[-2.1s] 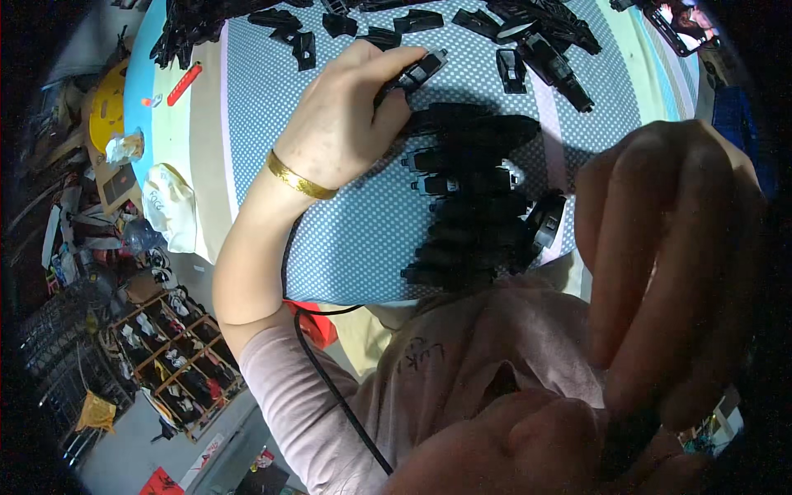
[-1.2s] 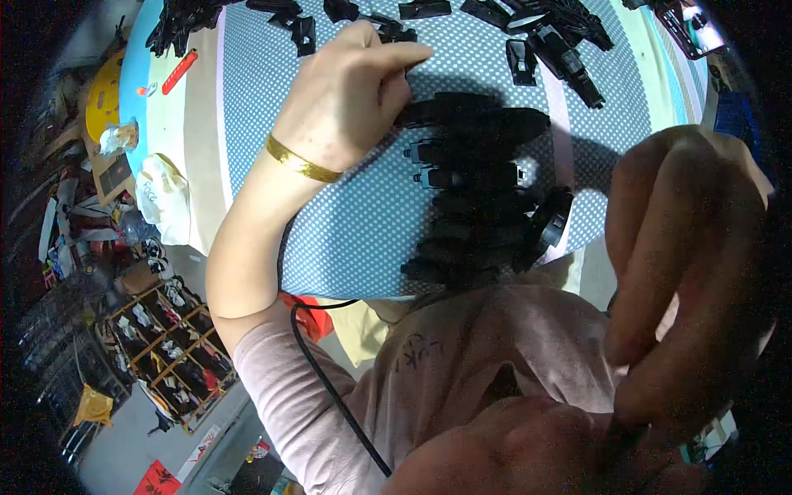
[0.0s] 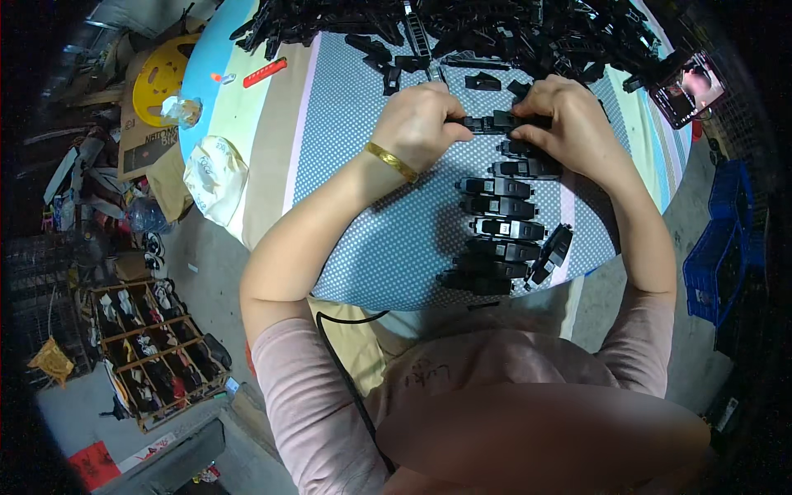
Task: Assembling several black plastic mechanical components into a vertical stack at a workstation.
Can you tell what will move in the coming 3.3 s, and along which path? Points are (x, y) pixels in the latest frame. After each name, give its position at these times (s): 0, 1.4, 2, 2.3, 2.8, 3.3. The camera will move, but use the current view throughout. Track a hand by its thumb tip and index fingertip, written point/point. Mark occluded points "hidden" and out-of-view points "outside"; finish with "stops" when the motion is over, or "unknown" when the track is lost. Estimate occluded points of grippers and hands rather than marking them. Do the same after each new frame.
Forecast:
black plastic mechanism body: (483, 125) (498, 170) stops
black plastic mechanism body: hidden (493, 96) (505, 115) (491, 116) (485, 128) (492, 122)
small black plastic cover: hidden hidden hidden (534, 117) (514, 104) (509, 119)
left hand: (467, 135)/(458, 115) (506, 133)/(490, 71) (491, 129)/(497, 102) (477, 115)/(476, 114) (482, 145)/(482, 118) (473, 132)/(471, 117)
right hand: (522, 131)/(524, 109) (513, 111)/(500, 73) (551, 148)/(546, 105) (542, 135)/(539, 108) (521, 120)/(507, 84) (527, 133)/(520, 111)

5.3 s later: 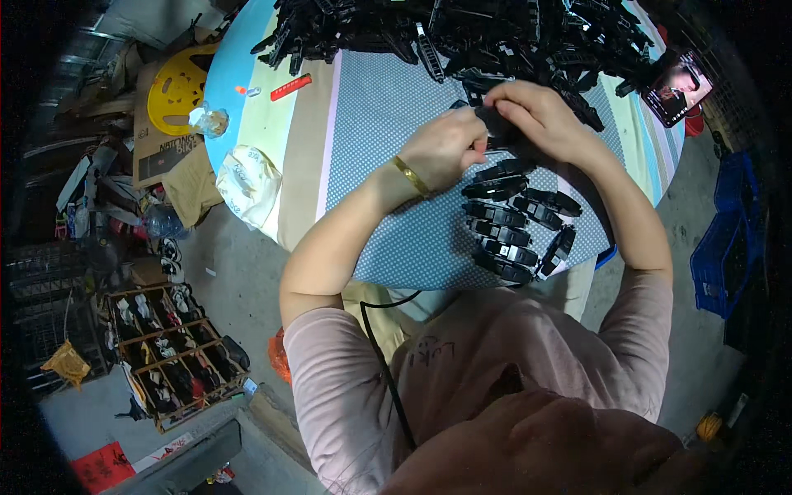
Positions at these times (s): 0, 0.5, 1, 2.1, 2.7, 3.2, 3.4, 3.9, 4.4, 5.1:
black plastic mechanism body: (493, 140) (472, 135) (477, 137) (489, 162) (489, 162) (489, 162) (496, 146) (505, 165) (510, 183) (510, 183)
black plastic mechanism body: hidden hidden hidden (442, 66) (422, 93) (485, 139) (487, 125) (504, 139) (495, 134) (498, 159)
small black plastic cover: (491, 118) (510, 116) (498, 136) hidden hidden hidden hidden hidden hidden hidden
small black plastic cover: hidden hidden hidden (486, 118) (487, 117) (498, 119) (503, 126) (509, 141) (508, 133) hidden
left hand: (477, 159)/(471, 140) (470, 136)/(469, 118) (468, 148)/(458, 129) (431, 78)/(444, 57) (417, 73)/(423, 71) (480, 148)/(488, 127) (478, 137)/(478, 117) (485, 171)/(488, 153) (479, 151)/(471, 131) (429, 74)/(422, 52)
right hand: (502, 105)/(493, 95) (519, 123)/(512, 104) (516, 143)/(512, 123) (501, 97)/(504, 90) (505, 130)/(508, 115) (521, 127)/(512, 108) (520, 131)/(511, 112) (521, 148)/(513, 127) (522, 142)/(515, 123) (471, 134)/(459, 113)

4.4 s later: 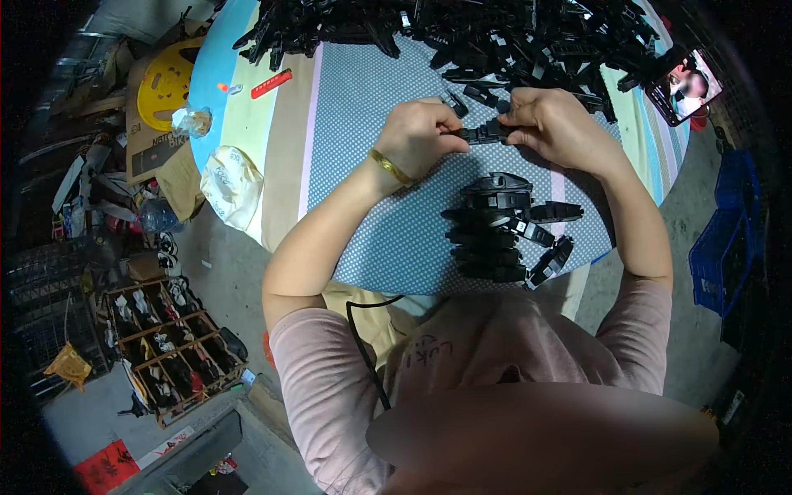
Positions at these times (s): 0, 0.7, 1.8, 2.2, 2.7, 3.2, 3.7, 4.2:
black plastic mechanism body: (480, 134) (483, 161) stops
black plastic mechanism body: hidden hidden (466, 128) (480, 130) (482, 134) (477, 133) (492, 140) (483, 166)
left hand: (465, 149)/(456, 128) (412, 67)/(404, 43) (460, 131)/(468, 100) (462, 138)/(459, 120) (467, 142)/(463, 129) (465, 142)/(457, 127) (469, 134)/(466, 122) (433, 66)/(414, 48)
right hand: (511, 139)/(504, 119) (456, 131)/(442, 109) (506, 127)/(496, 108) (514, 133)/(511, 115) (511, 139)/(511, 120) (510, 143)/(508, 123) (496, 117)/(495, 93) (497, 112)/(492, 99)

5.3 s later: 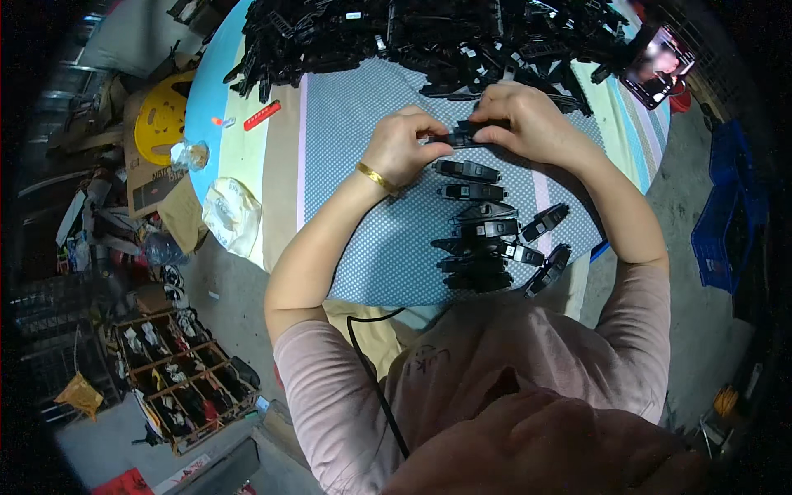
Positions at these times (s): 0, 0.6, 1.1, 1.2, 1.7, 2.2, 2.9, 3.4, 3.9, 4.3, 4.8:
black plastic mechanism body: (452, 140) (457, 151) (461, 166) stops
black plastic mechanism body: hidden hidden (446, 99) (446, 100) (432, 129) (437, 134) (446, 133) (447, 130) (460, 134) (461, 150) (461, 150)
black plastic mechanism body: hidden hidden hidden hidden hidden hidden hidden hidden hidden (407, 83) (429, 85)
small black plastic cover: (470, 129) (469, 149) hidden hidden hidden hidden hidden hidden hidden hidden hidden
left hand: (454, 151)/(446, 129) (454, 160)/(450, 145) (443, 110)/(435, 93) (441, 112)/(433, 95) (431, 129)/(433, 129) (426, 138)/(426, 128) (448, 142)/(443, 127) (442, 140)/(439, 122) (451, 143)/(445, 132) (429, 101)/(428, 86) (415, 94)/(414, 75)
right hand: (484, 140)/(480, 117) (483, 159)/(480, 137) (476, 109)/(468, 96) (478, 110)/(471, 98) (470, 133)/(449, 104) (472, 131)/(456, 107) (465, 142)/(452, 116) (482, 133)/(467, 113) (483, 140)/(473, 118) (454, 103)/(437, 79) (463, 110)/(455, 93)

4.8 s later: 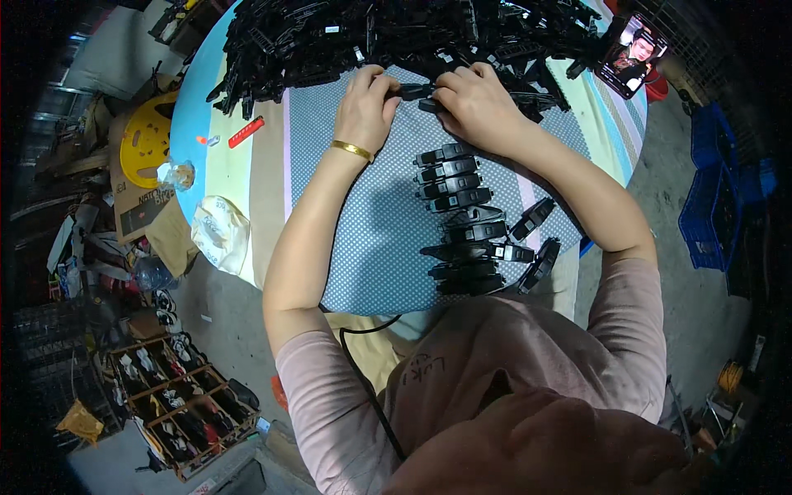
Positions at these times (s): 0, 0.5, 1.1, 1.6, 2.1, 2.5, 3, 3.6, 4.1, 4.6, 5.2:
black plastic mechanism body: (444, 155) (444, 155) (453, 154) (502, 198) stops
black plastic mechanism body: (411, 92) (405, 116) (427, 137) (429, 133) (434, 133) (439, 141) (449, 177) stops
black plastic mechanism body: hidden hidden hidden hidden hidden hidden hidden (447, 68) (417, 126) (422, 128) (450, 160)
small black plastic cover: hidden (445, 85) (461, 132) (457, 121) (454, 127) (447, 140) hidden hidden hidden hidden hidden
left hand: (397, 101)/(395, 82) (416, 125)/(404, 105) (411, 144)/(412, 127) (428, 144)/(420, 128) (429, 146)/(422, 129) (433, 154)/(424, 137) (430, 105)/(435, 82) (430, 77)/(439, 57) (415, 142)/(410, 102) (414, 139)/(410, 123) (435, 153)/(432, 146)
right hand: (445, 114)/(436, 97) (457, 96)/(454, 76) (469, 142)/(453, 125) (472, 127)/(458, 108) (470, 134)/(460, 116) (458, 150)/(447, 130) (454, 120)/(450, 102) (448, 133)/(439, 120) (459, 130)/(456, 114) (463, 132)/(458, 115) (499, 92)/(498, 81)

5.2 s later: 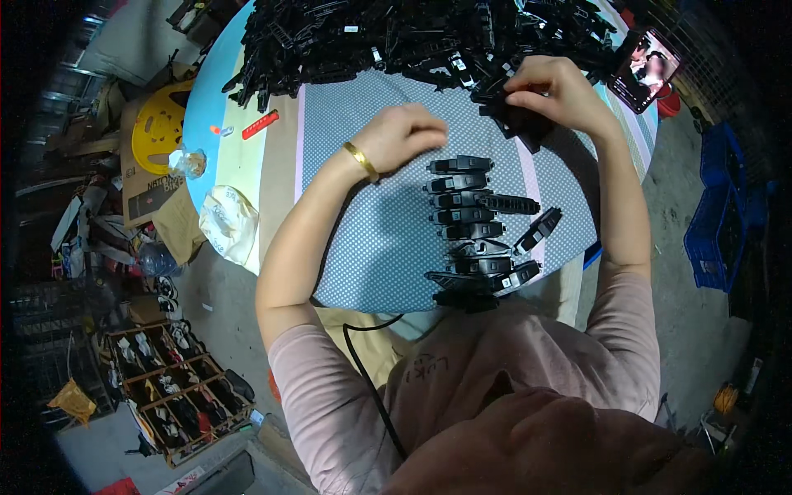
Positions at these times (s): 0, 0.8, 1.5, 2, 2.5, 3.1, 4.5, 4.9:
black plastic mechanism body: hidden (430, 116) (449, 135) (452, 139) (458, 139) (459, 156) stops
black plastic mechanism body: hidden (369, 80) (369, 80) (369, 80) (369, 80) (369, 80) (446, 116) (448, 126)
small black plastic cover: (495, 90) (468, 124) (469, 130) (470, 130) (473, 133) hidden hidden hidden
left hand: (445, 157)/(443, 150) (420, 136)/(405, 120) (435, 147)/(430, 131) (443, 150)/(431, 140) (445, 151)/(434, 140) (443, 149)/(434, 130) (432, 127)/(436, 109) (437, 135)/(434, 121)
right hand: (511, 100)/(511, 88) (476, 133)/(461, 114) (481, 137)/(476, 121) (485, 137)/(480, 120) (486, 144)/(484, 127) (478, 126)/(476, 102) (478, 119)/(475, 100) (485, 131)/(481, 114)

